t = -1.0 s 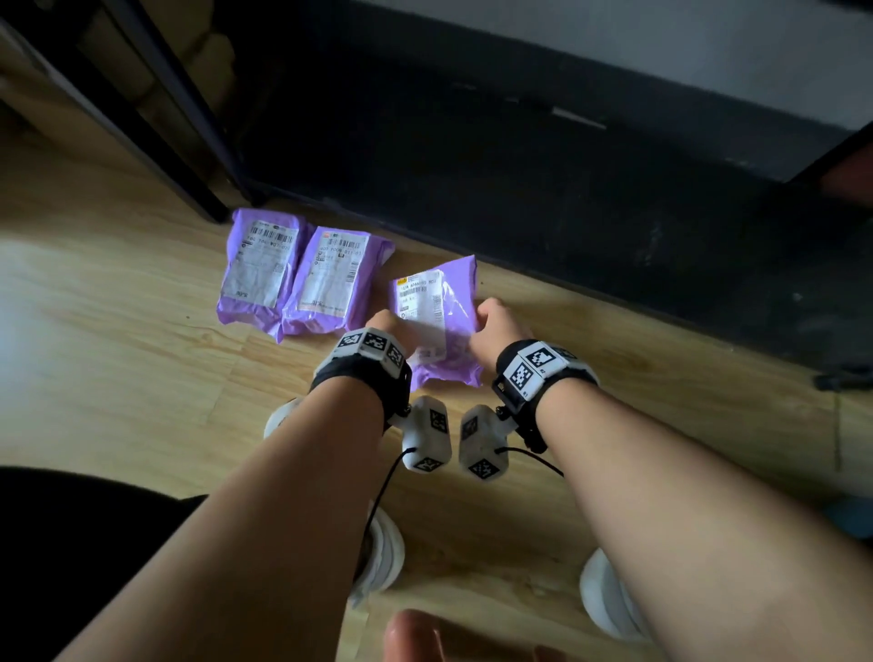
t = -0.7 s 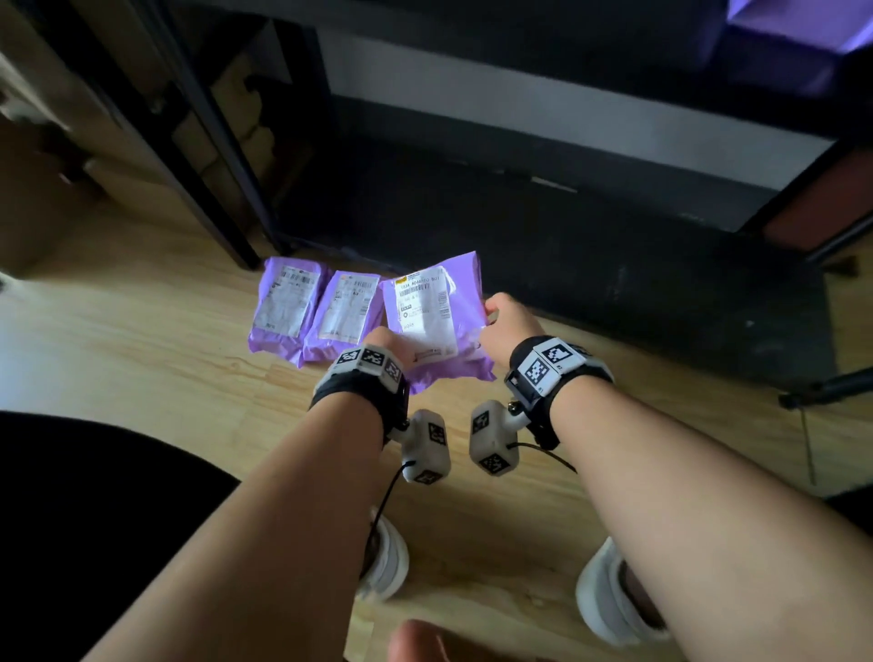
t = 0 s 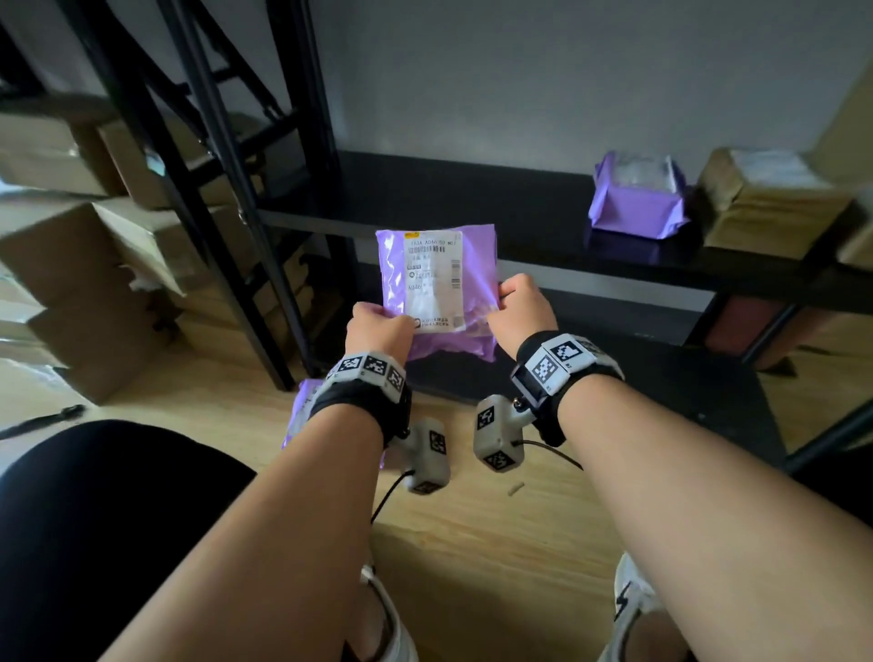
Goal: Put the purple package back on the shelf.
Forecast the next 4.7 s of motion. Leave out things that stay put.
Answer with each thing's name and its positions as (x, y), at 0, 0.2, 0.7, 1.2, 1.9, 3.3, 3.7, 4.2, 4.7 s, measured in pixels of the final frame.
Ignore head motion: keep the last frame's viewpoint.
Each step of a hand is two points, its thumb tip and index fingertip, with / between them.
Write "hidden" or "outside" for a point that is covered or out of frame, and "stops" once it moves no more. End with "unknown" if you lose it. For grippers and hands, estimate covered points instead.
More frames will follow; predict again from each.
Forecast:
purple package with white label: (438, 288) (463, 240) (509, 190) (521, 195) (531, 191) stops
purple package with white label: (373, 404) (373, 404) (373, 404) (373, 404) (373, 404) (382, 424) (381, 392) (359, 312) (388, 185)
left hand: (402, 326)/(399, 323) (427, 263)/(421, 264) (478, 180)/(482, 193) (470, 194)/(475, 178) (346, 360)/(347, 351) (360, 442)/(360, 450) (363, 420)/(362, 418) (333, 356)/(345, 351) (362, 220)/(368, 204)
right hand: (499, 309)/(500, 293) (519, 259)/(520, 248) (556, 195)/(559, 172) (554, 207)/(554, 190) (445, 344)/(431, 331) (402, 439)/(398, 439) (408, 411)/(402, 414) (387, 342)/(387, 338) (419, 216)/(416, 206)

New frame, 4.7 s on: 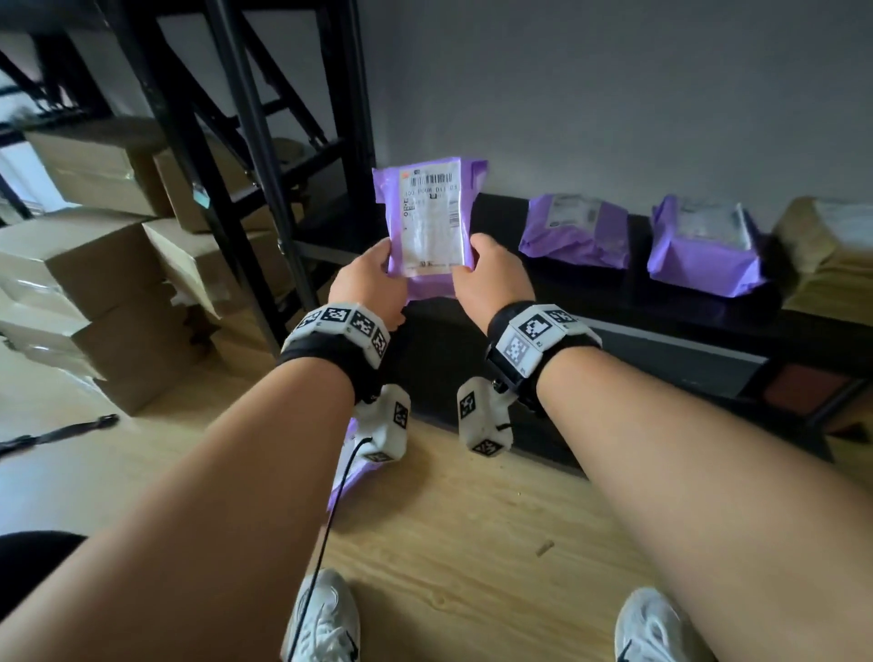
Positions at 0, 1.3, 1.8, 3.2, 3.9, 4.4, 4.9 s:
purple package with white label: (431, 225) (499, 205) stops
purple package with white label: (351, 461) (351, 461) (351, 461) (361, 456) (309, 343) (336, 191) (379, 160)
left hand: (402, 265)/(409, 247) (354, 279)/(359, 255) (305, 427)/(312, 411) (352, 479)/(348, 488) (300, 364)/(299, 362) (318, 217)/(322, 216) (355, 204)/(357, 191)
right hand: (462, 262)/(459, 251) (453, 260)/(444, 247) (396, 418)/(386, 411) (374, 486)/(384, 491) (356, 368)/(359, 370) (384, 221)/(378, 222) (396, 174)/(403, 190)

